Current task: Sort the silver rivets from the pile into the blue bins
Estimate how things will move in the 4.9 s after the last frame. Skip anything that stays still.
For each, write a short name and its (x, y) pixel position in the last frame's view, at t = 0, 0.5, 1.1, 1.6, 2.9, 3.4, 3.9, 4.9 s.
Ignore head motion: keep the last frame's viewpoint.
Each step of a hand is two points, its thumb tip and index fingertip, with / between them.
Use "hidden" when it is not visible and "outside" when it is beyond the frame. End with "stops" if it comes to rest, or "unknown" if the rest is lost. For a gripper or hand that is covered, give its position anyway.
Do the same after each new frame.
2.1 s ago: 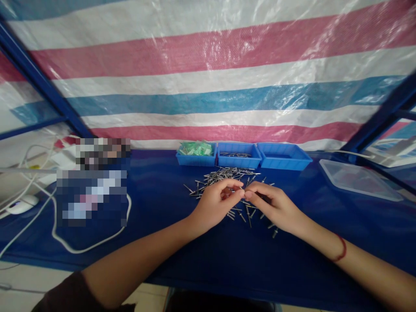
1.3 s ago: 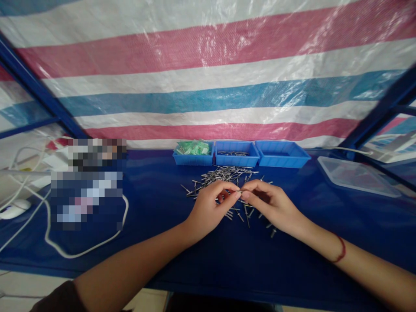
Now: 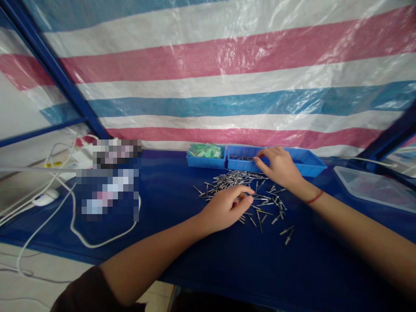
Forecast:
silver rivet: hidden hidden hidden hidden (270, 187) (255, 188) (259, 192) (259, 173)
left hand: (251, 200)/(255, 195) (269, 197)/(271, 198) (271, 191)/(267, 191) (274, 191)/(269, 190) (264, 188)/(270, 185) (257, 190)/(254, 189) (261, 193)/(261, 192) (248, 182)/(249, 173)
right hand: (255, 158)/(257, 159) (289, 173)/(286, 176) (285, 179)/(280, 180) (282, 182)/(278, 183) (275, 191)/(270, 192) (255, 191)/(251, 195) (261, 198)/(253, 201) (267, 171)/(267, 176)

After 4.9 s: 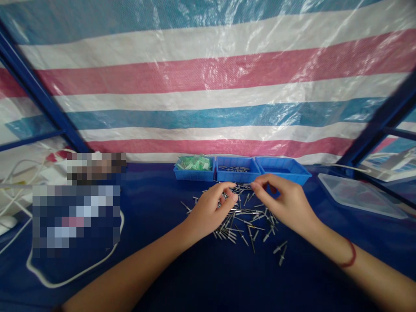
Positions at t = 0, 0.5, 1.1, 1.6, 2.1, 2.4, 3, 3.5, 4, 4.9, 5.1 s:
silver rivet: hidden hidden hidden hidden (260, 192) (253, 195) (254, 198) (253, 198) (259, 193) hidden hidden
left hand: (236, 196)/(237, 186) (236, 211)/(241, 214) (246, 211)/(249, 213) (263, 203)/(262, 204) (260, 195)/(261, 198) (254, 200)/(256, 194) (252, 199)/(252, 197) (248, 199)/(251, 198) (247, 187)/(249, 195) (237, 210)/(243, 209) (238, 212)/(244, 214)
right hand: (254, 185)/(254, 189) (251, 170)/(251, 170) (274, 181)/(272, 185) (273, 183)/(271, 187) (263, 193)/(259, 196) (254, 202)/(251, 204) (257, 200)/(255, 207) (257, 206)/(255, 198) (266, 194)/(271, 209) (274, 219)/(279, 225) (270, 217)/(270, 215)

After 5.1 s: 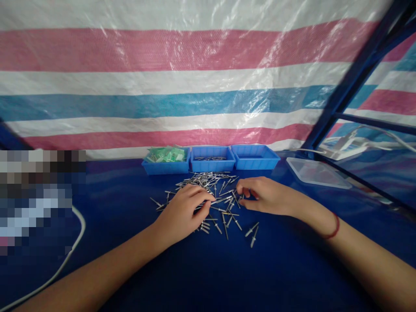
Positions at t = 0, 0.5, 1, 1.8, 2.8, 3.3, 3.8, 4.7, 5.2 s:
silver rivet: hidden (234, 197) (221, 190) (218, 198) (217, 196) (219, 159) hidden hidden hidden
left hand: (210, 201)/(216, 202) (208, 203)/(214, 205) (217, 206)/(217, 190) (215, 199)/(214, 200) (211, 196)/(218, 196) (191, 188)/(198, 185) (204, 194)/(207, 196) (209, 196)/(206, 200) (211, 187)/(213, 187)
right hand: (243, 202)/(242, 200) (241, 196)/(236, 200) (225, 194)/(225, 193) (219, 203)/(221, 197) (223, 201)/(222, 201) (222, 159)/(223, 157) (227, 178)/(227, 177) (220, 188)/(219, 188) (218, 192)/(216, 188)

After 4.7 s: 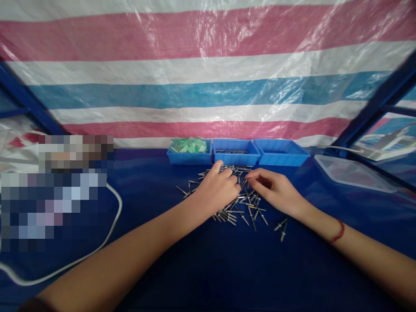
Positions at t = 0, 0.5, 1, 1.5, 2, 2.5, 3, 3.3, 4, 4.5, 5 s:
silver rivet: hidden (243, 177) (245, 182) (248, 183) (247, 180) (248, 183) (243, 170) hidden hidden hidden hidden
left hand: (235, 188)/(231, 191) (242, 179)/(243, 179) (244, 183)/(247, 183) (248, 187)/(249, 185) (245, 184)/(247, 181) (244, 183)/(246, 182) (231, 174)/(238, 163) (231, 178)/(237, 168) (253, 184)/(254, 182) (251, 178)/(249, 179) (249, 190)/(249, 190)
right hand: (248, 180)/(245, 181) (247, 185)/(243, 180) (246, 191)/(239, 187) (247, 192)/(238, 191) (253, 184)/(251, 179) (257, 189)/(250, 182) (251, 175)/(245, 173) (247, 146)/(245, 140) (270, 167)/(265, 165) (256, 184)/(250, 181) (252, 188)/(252, 186)

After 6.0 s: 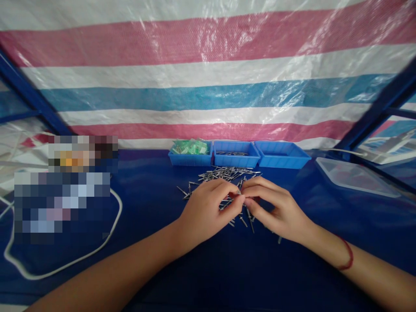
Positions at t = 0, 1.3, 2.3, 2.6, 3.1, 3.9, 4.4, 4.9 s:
left hand: (240, 196)/(239, 199) (223, 186)/(224, 189) (228, 193)/(228, 196) (231, 194)/(231, 197) (228, 193)/(229, 197) (234, 186)/(231, 189) (237, 183)/(239, 184) (235, 182)/(238, 179)
right hand: (248, 201)/(240, 201) (248, 180)/(243, 180) (245, 185)/(240, 186) (243, 188)/(238, 190) (241, 190)/(235, 191) (241, 190)/(236, 190) (239, 187)/(236, 188) (241, 185)/(237, 184)

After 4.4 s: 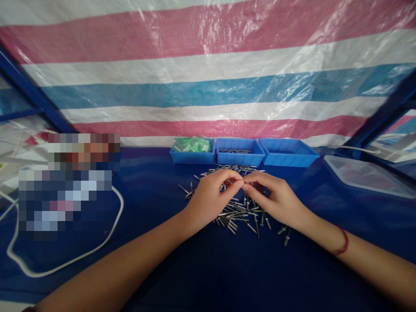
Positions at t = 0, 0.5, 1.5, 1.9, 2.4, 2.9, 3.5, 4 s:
silver rivet: (243, 180) (243, 179) (242, 139) hidden hidden hidden hidden hidden
left hand: (241, 182)/(244, 183) (239, 181)/(243, 179) (220, 172)/(225, 169) (208, 173)/(220, 176) (206, 182)/(211, 185) (220, 208)/(218, 204) (225, 200)/(226, 180) (234, 199)/(236, 182)
right hand: (244, 187)/(240, 187) (245, 185)/(242, 184) (244, 142)/(242, 141) (253, 167)/(249, 166) (256, 176)/(252, 177) (253, 182)/(248, 184) (277, 166)/(268, 167) (269, 176)/(265, 184)

